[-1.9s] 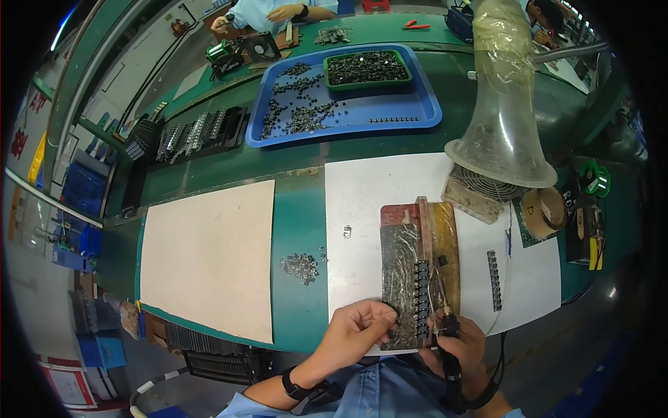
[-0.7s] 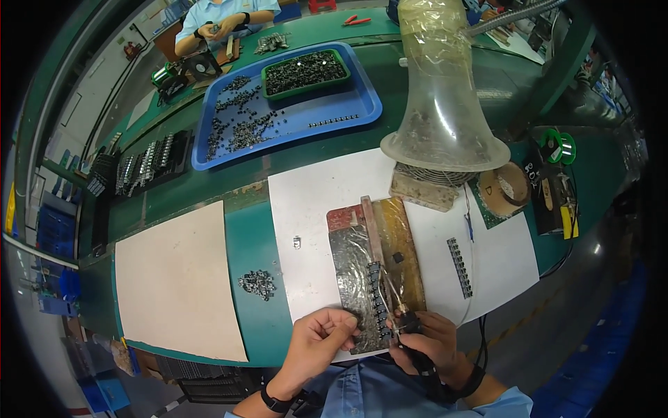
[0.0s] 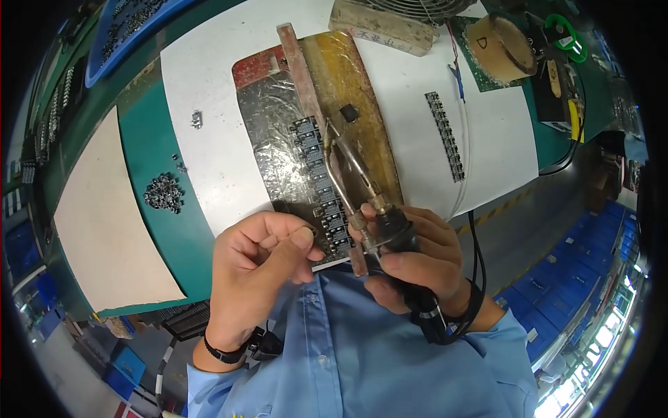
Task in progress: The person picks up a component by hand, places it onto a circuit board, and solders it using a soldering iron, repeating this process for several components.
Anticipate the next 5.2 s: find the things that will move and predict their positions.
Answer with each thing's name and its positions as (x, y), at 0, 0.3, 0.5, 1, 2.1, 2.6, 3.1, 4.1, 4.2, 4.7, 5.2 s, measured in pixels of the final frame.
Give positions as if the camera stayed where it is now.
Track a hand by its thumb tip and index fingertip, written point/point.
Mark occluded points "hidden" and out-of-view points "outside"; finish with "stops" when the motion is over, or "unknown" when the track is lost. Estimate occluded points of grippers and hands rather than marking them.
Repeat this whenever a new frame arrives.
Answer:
soldering iron with solder feed tube: (390, 224) (405, 221) (410, 221) (444, 241) (423, 289) (414, 285) (422, 286) (414, 286) (418, 285) (382, 217) (385, 217)
left hand: (301, 232)/(307, 232) (308, 231)/(312, 231) (307, 228)/(311, 228) (310, 227)/(314, 225) stops
right hand: (360, 276)/(384, 255) (374, 289)/(408, 261) (376, 297)/(406, 260) (435, 340)/(460, 265) (434, 360)/(448, 296) (424, 368)/(437, 288) (429, 357)/(450, 292) (426, 346)/(443, 290) (429, 344)/(448, 289) (352, 289)/(380, 256) (357, 290)/(374, 259)

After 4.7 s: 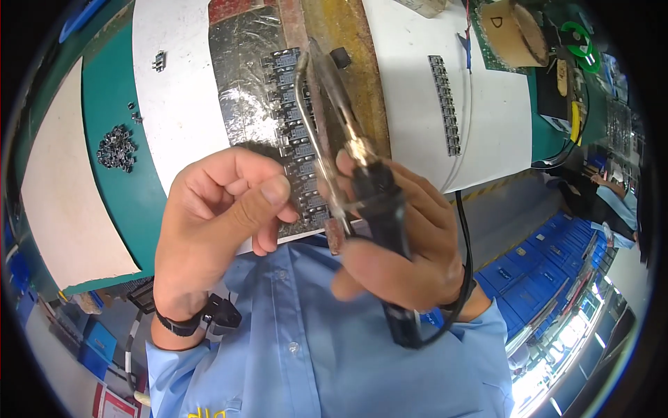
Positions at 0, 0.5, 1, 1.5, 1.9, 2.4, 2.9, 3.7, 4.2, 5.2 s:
soldering iron with solder feed tube: (373, 184) (378, 184) (444, 194) (445, 208) (446, 198) (326, 207) (330, 232) (332, 219) (319, 234) (294, 233)
small black and silver component: hidden hidden hidden hidden hidden (267, 265) (283, 277) (285, 286) (278, 295) (276, 292)
left hand: (276, 182)/(282, 183) (273, 184)/(285, 185) (142, 191)/(147, 193) (126, 130)/(108, 147) (128, 101)/(120, 124) (242, 257)/(276, 259) (261, 269)/(282, 264) (283, 281)/(271, 270) (280, 288)/(267, 283) (276, 291)/(259, 280)
right hand: (327, 271)/(371, 235) (335, 274)/(361, 237) (398, 269)/(425, 221) (398, 314)/(436, 259) (401, 312)/(444, 250) (276, 286)/(310, 294) (311, 297)/(314, 296) (320, 305)/(318, 292) (308, 312)/(311, 309) (304, 311)/(309, 308)

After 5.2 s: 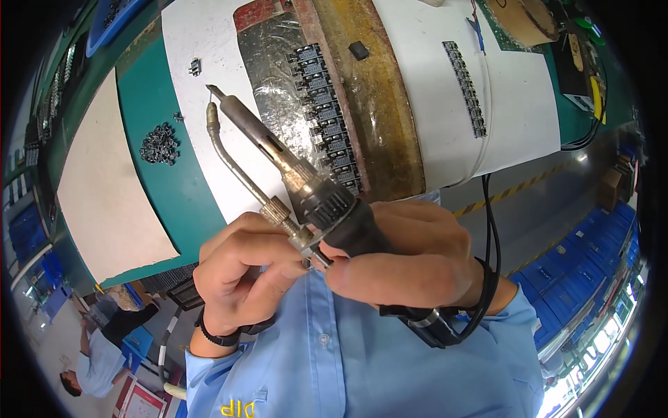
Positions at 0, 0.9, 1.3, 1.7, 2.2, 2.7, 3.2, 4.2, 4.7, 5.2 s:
soldering iron with solder feed tube: (325, 205) (339, 196) (339, 192) (350, 196) (435, 155) (405, 163) (437, 165) (435, 254) (446, 259) (433, 257)
small black and silver component: (308, 262) (304, 254) (306, 258) (312, 263) (302, 205) (329, 184) stops
left hand: (310, 266)/(293, 252) (302, 257)/(295, 241) (304, 258)/(297, 245) (308, 263)/(302, 251) (288, 209)/(293, 207) (313, 183)/(319, 186) (318, 181)/(323, 183) (321, 171)/(320, 187) stops
right hand: (335, 283)/(336, 272) (332, 276)/(347, 263) (346, 288)/(341, 260) (337, 280)/(355, 267) (372, 266)/(394, 221) (376, 261)/(394, 211) (400, 271)/(420, 211) (451, 348)/(474, 261) (455, 344)/(482, 270) (441, 319)/(471, 266)

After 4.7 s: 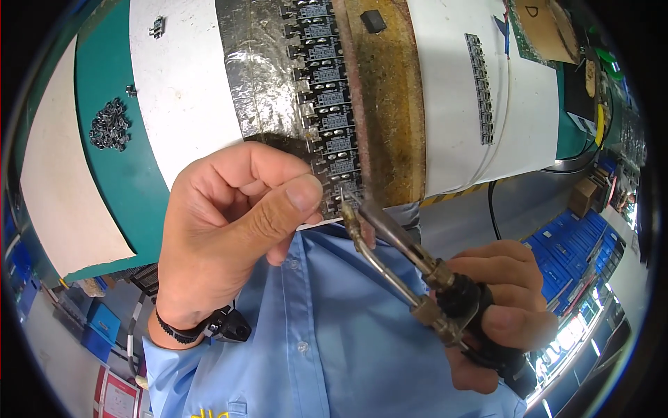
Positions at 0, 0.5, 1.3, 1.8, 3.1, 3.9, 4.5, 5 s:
soldering iron with solder feed tube: (457, 295) (442, 292) (584, 117) (574, 188) (448, 289) (476, 286) (434, 171) (476, 194)
left hand: (317, 177)/(305, 190) (317, 177)/(305, 192) (283, 191)/(286, 199) (289, 175)/(303, 188) (305, 192)/(309, 187) (312, 178)/(304, 180) (293, 162)/(303, 170) (150, 177)/(162, 173)
right hand: (459, 384)/(496, 313) (446, 359)/(486, 309) (580, 109)/(585, 95) (587, 281)/(597, 197) (451, 370)/(489, 297) (482, 385)/(518, 295) (361, 261)/(403, 258) (372, 303)/(417, 261)

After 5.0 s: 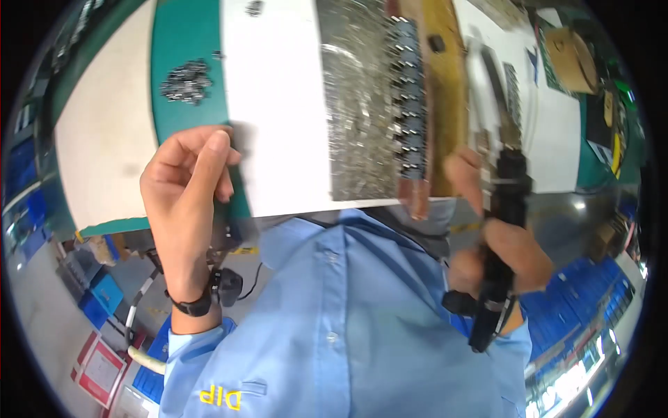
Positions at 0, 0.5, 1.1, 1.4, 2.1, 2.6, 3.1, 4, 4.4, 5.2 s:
soldering iron with solder feed tube: (510, 172) (523, 187) (554, 231) (550, 234) (456, 222) (477, 235) (440, 215) (425, 175) (428, 177) (418, 173)
small black and silver component: hidden hidden hidden hidden hidden hidden hidden (368, 245) (364, 254) (355, 257)
left hand: (217, 134)/(227, 136) (214, 53)/(204, 45) (219, 75)/(194, 78) (182, 75)/(169, 89) (307, 174)/(335, 165) (306, 205)/(337, 191) (349, 231)/(362, 227) (346, 240)/(356, 235) (356, 259)/(357, 239) (347, 257)/(348, 242)
right hand: (421, 269)/(465, 227) (457, 292)/(506, 248) (488, 288)/(534, 280) (470, 299)/(522, 285) (391, 305)/(427, 292) (394, 314)/(439, 307) (388, 288)/(400, 269) (392, 278)/(416, 254) (382, 271)/(437, 265) (378, 266)/(423, 263)

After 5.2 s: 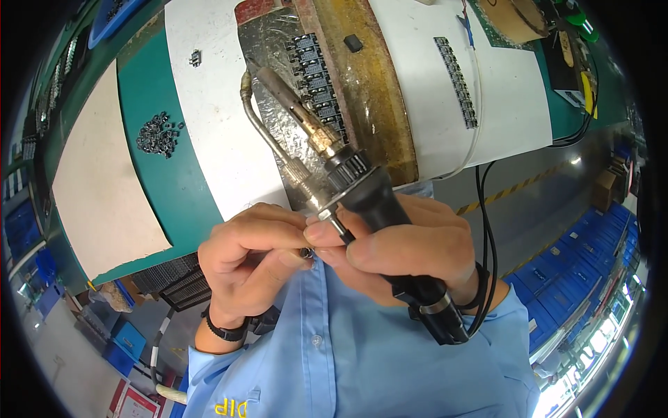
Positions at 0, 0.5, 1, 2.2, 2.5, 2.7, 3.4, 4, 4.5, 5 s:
soldering iron with solder feed tube: (349, 169) (346, 162) (349, 154) (399, 158) (401, 162) (401, 157) (461, 230) (428, 247) (434, 253) (431, 247)
small black and silver component: (307, 253) (307, 249) (310, 241) (325, 186) (329, 186) (330, 183) (329, 179) stops
left hand: (304, 254)/(301, 242) (302, 249)/(299, 236) (304, 241)/(299, 229) (313, 181)/(318, 182) (315, 181)/(319, 180) (316, 177)/(320, 178) (318, 166)/(316, 183) unknown
right hand: (335, 259)/(361, 248) (332, 253)/(353, 241) (344, 252)/(354, 235) (363, 237)/(389, 207) (371, 250)/(391, 208) (372, 252)/(400, 211) (440, 327)/(479, 255) (440, 345)/(457, 255) (447, 327)/(469, 262) (442, 316)/(468, 255)

